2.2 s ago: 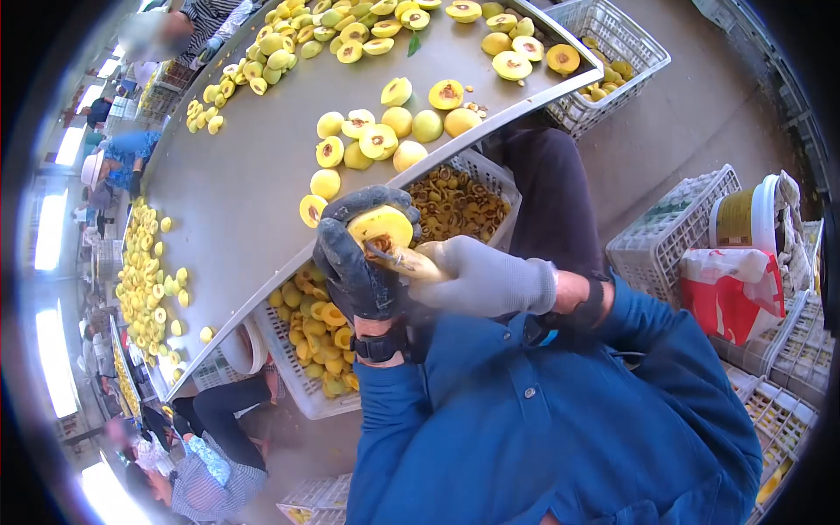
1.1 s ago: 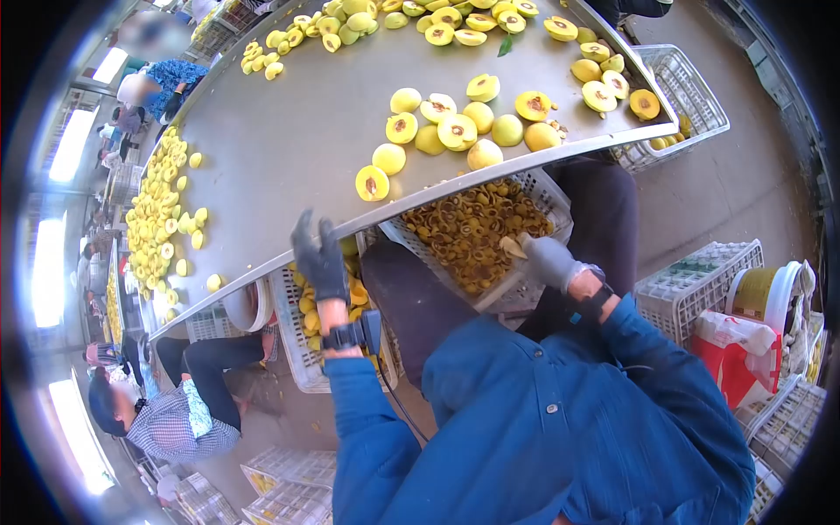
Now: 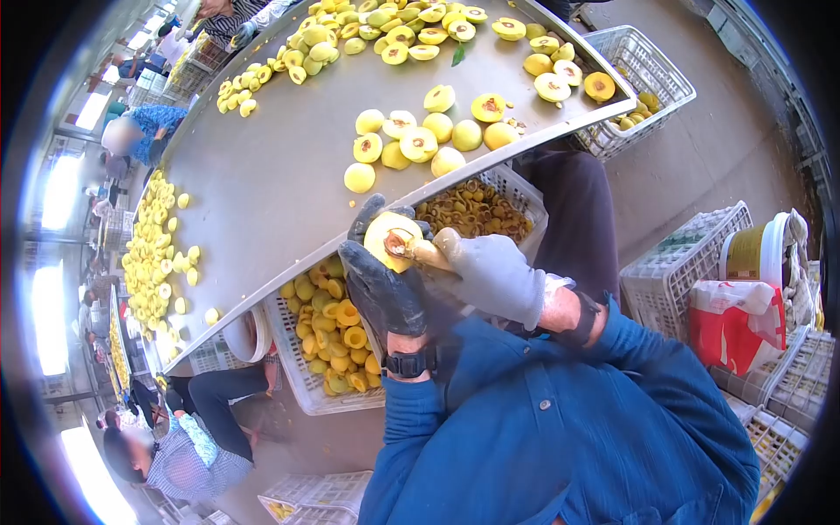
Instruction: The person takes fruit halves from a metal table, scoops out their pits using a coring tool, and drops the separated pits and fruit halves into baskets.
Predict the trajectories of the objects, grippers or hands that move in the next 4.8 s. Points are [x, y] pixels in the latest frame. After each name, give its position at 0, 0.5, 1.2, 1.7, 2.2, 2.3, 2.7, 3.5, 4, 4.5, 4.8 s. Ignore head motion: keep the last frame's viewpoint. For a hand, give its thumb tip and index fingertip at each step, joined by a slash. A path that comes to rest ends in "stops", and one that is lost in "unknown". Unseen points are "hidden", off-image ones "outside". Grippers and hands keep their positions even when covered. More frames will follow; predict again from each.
wooden-handled coring tool: [428, 252] [435, 262] [442, 277] [495, 236] [512, 229] [509, 230] [423, 232] [439, 247] [438, 260] [441, 261] [445, 260]
yellow peach half: [391, 240] [403, 239] [415, 238] [326, 313] hidden hidden hidden hidden hidden hidden hidden
yellow peach half: [360, 177] [360, 177] [360, 177] [360, 177] [363, 172] [356, 170] [370, 220] [382, 243] [398, 251] [404, 249] [414, 247]
left hand: [345, 245]/[379, 205] [360, 239]/[391, 208] [359, 233]/[403, 205] [296, 300]/[307, 281] [373, 174]/[352, 159] [366, 168]/[353, 157] [330, 211]/[366, 193] [436, 241]/[403, 210] [348, 246]/[386, 215] [365, 230]/[401, 215] [365, 215]/[418, 208]
right hand: [433, 275]/[445, 252] [440, 283]/[449, 275] [448, 300]/[452, 295] [492, 248]/[503, 237] [506, 243]/[513, 231] [506, 243]/[512, 230] [431, 254]/[435, 230] [435, 268]/[447, 249] [448, 274]/[449, 262] [447, 284]/[453, 268] [452, 282]/[459, 267]

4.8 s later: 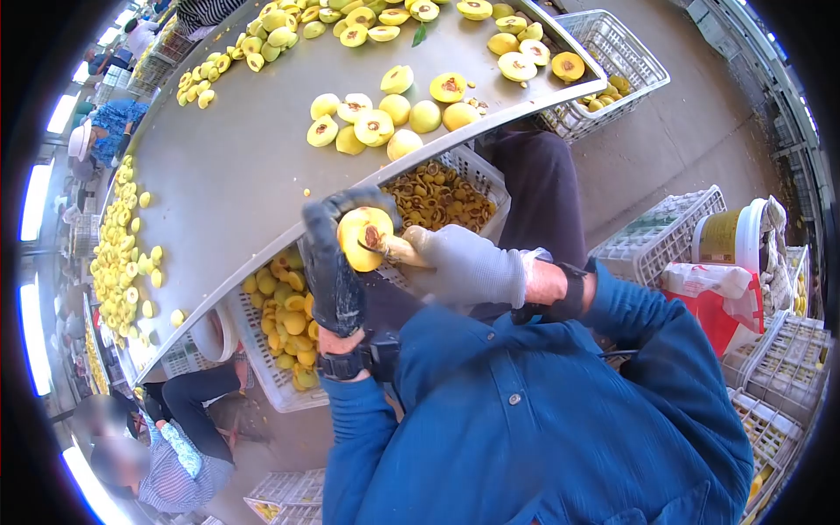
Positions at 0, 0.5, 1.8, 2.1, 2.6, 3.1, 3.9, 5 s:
wooden-handled coring tool: [399, 249] [402, 263] [394, 261] [390, 260] [381, 257] [418, 225] [446, 256] [394, 204]
yellow peach half: [364, 238] [368, 244] [365, 230] [359, 233] [354, 230] [338, 240] hidden hidden
yellow peach half: [322, 130] [322, 130] [322, 130] [322, 130] [322, 130] [322, 130] [322, 130] [353, 212]
left hand: [309, 206]/[367, 195] [326, 224]/[360, 210] [300, 221]/[365, 199] [294, 224]/[359, 204] [296, 220]/[354, 204] [300, 235]/[328, 212] [265, 213]/[248, 203] [345, 203]/[355, 184]
right hand: [407, 272]/[414, 256] [411, 289]/[414, 274] [407, 292]/[404, 281] [402, 287]/[402, 276] [394, 277]/[397, 260] [415, 247]/[416, 231] [447, 270]/[443, 251] [392, 223]/[397, 194]

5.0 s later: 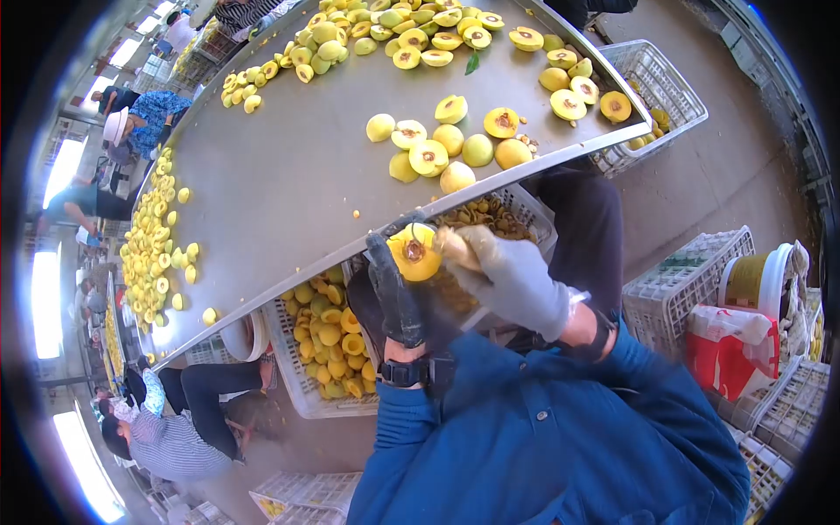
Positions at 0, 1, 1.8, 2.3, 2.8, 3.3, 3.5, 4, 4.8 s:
wooden-handled coring tool: [454, 248] [452, 280] [452, 294] [446, 300] [457, 281] [499, 266] [505, 272] [458, 246] [454, 276]
yellow peach half: [413, 252] [426, 263] [434, 277] [431, 279] [396, 253] hidden hidden hidden hidden
yellow peach half: [403, 167] [403, 167] [403, 167] [403, 167] [403, 167] [403, 167] [410, 168] [393, 215] [430, 247]
left hand: [408, 245]/[416, 223] [384, 256]/[410, 228] [395, 252]/[432, 240] [378, 240]/[432, 228] [343, 248]/[382, 216] [356, 225]/[337, 207] [417, 179]/[398, 148] [385, 204]/[393, 185] [387, 225]/[423, 220]
right hand: [450, 266]/[458, 240] [459, 302]/[467, 282] [460, 318]/[460, 305] [456, 324]/[452, 313] [470, 301]/[468, 286] [501, 280]/[510, 269] [507, 287]/[514, 275] [464, 268]/[471, 250] [453, 304]/[462, 291]

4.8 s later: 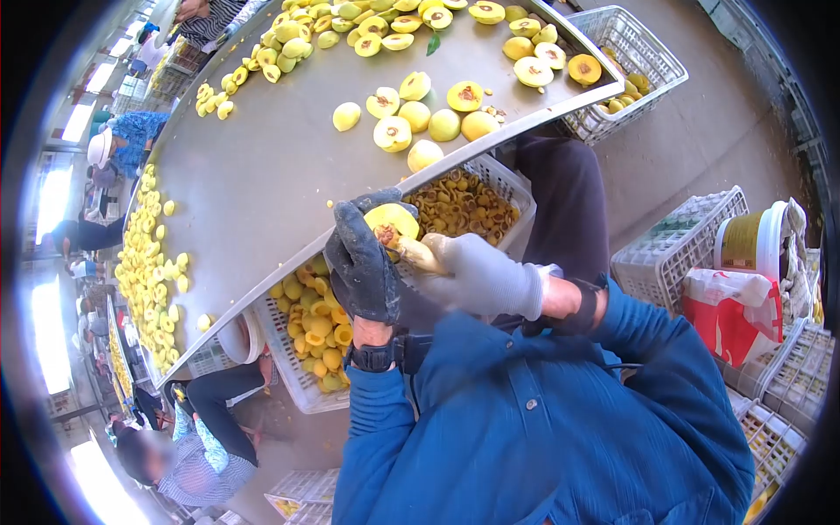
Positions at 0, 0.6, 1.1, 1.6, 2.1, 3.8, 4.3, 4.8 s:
wooden-handled coring tool: [416, 252] [425, 251] [483, 222] [475, 232] [398, 220] [468, 240] [485, 251] [486, 247]
yellow peach half: [390, 226] [399, 215] [307, 312] hidden hidden hidden hidden hidden
yellow peach half: [346, 117] [346, 117] [346, 117] [353, 113] [351, 216] [361, 243] hidden hidden
left hand: [339, 207]/[381, 199] [352, 206]/[401, 189] [292, 299]/[287, 292] [359, 113]/[348, 99] [302, 209]/[338, 180] [313, 246]/[352, 219] [261, 286]/[248, 283] [396, 130]/[378, 117]
right hand: [417, 280]/[427, 267] [433, 283]/[435, 287] [477, 243]/[485, 227] [473, 243]/[479, 230] [404, 241]/[412, 221] [467, 250]/[473, 245] [488, 262]/[488, 250] [485, 255]/[494, 247]

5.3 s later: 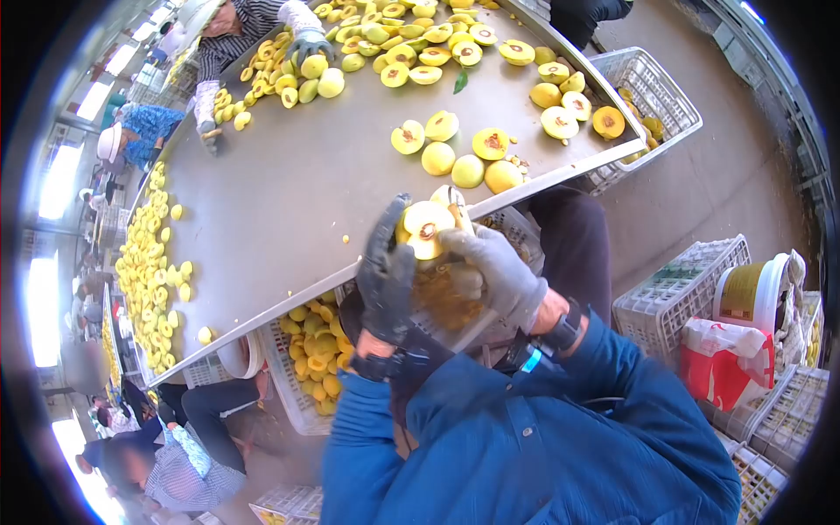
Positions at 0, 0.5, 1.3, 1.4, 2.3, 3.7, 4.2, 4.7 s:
wooden-handled coring tool: [461, 218] [426, 313] [431, 323] [433, 319] [432, 347] [514, 275] [500, 292] [493, 300]
yellow peach half: [425, 230] [397, 298] [407, 322] [412, 321] [411, 319] [344, 347] [311, 380] hidden
left hand: [412, 237]/[395, 201] [390, 300]/[404, 267] [375, 318]/[371, 272] [389, 307]/[388, 267] [349, 340]/[388, 273] [339, 350]/[333, 340] [309, 387]/[298, 387] [274, 370]/[265, 365]
right hand: [445, 234]/[438, 237] [427, 337]/[443, 316] [441, 344]/[451, 328] [449, 341]/[457, 325] [439, 379]/[442, 383] [501, 284]/[505, 285] [490, 302]/[499, 300] [488, 313]/[492, 312]

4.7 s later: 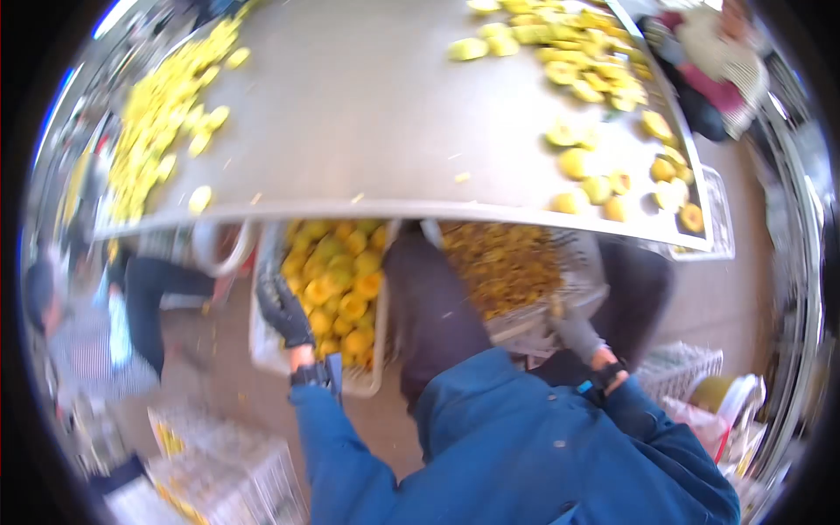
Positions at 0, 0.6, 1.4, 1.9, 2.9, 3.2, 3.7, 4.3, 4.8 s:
wooden-handled coring tool: [556, 307] [562, 302] [637, 248] [640, 251] [594, 289] [589, 292] [596, 324] [589, 313] [596, 290]
yellow peach half: [562, 134] [566, 128] [611, 245] [623, 253] [608, 270] [602, 273] [612, 296] [563, 266] [396, 288]
left hand: [286, 278]/[275, 267] [575, 145]/[566, 109] [610, 255]/[621, 217] [626, 274]/[628, 258] [619, 258]/[599, 218] [616, 260]/[594, 223] [628, 276]/[620, 244] [552, 236]/[573, 223] [387, 275]/[393, 259]
right hand: [548, 317]/[548, 318] [559, 313]/[555, 307] [627, 256]/[623, 236] [632, 257]/[620, 246] [591, 307]/[601, 298] [585, 313]/[596, 302] [593, 350]/[584, 354] [588, 339]/[587, 352] [592, 302]/[601, 296]

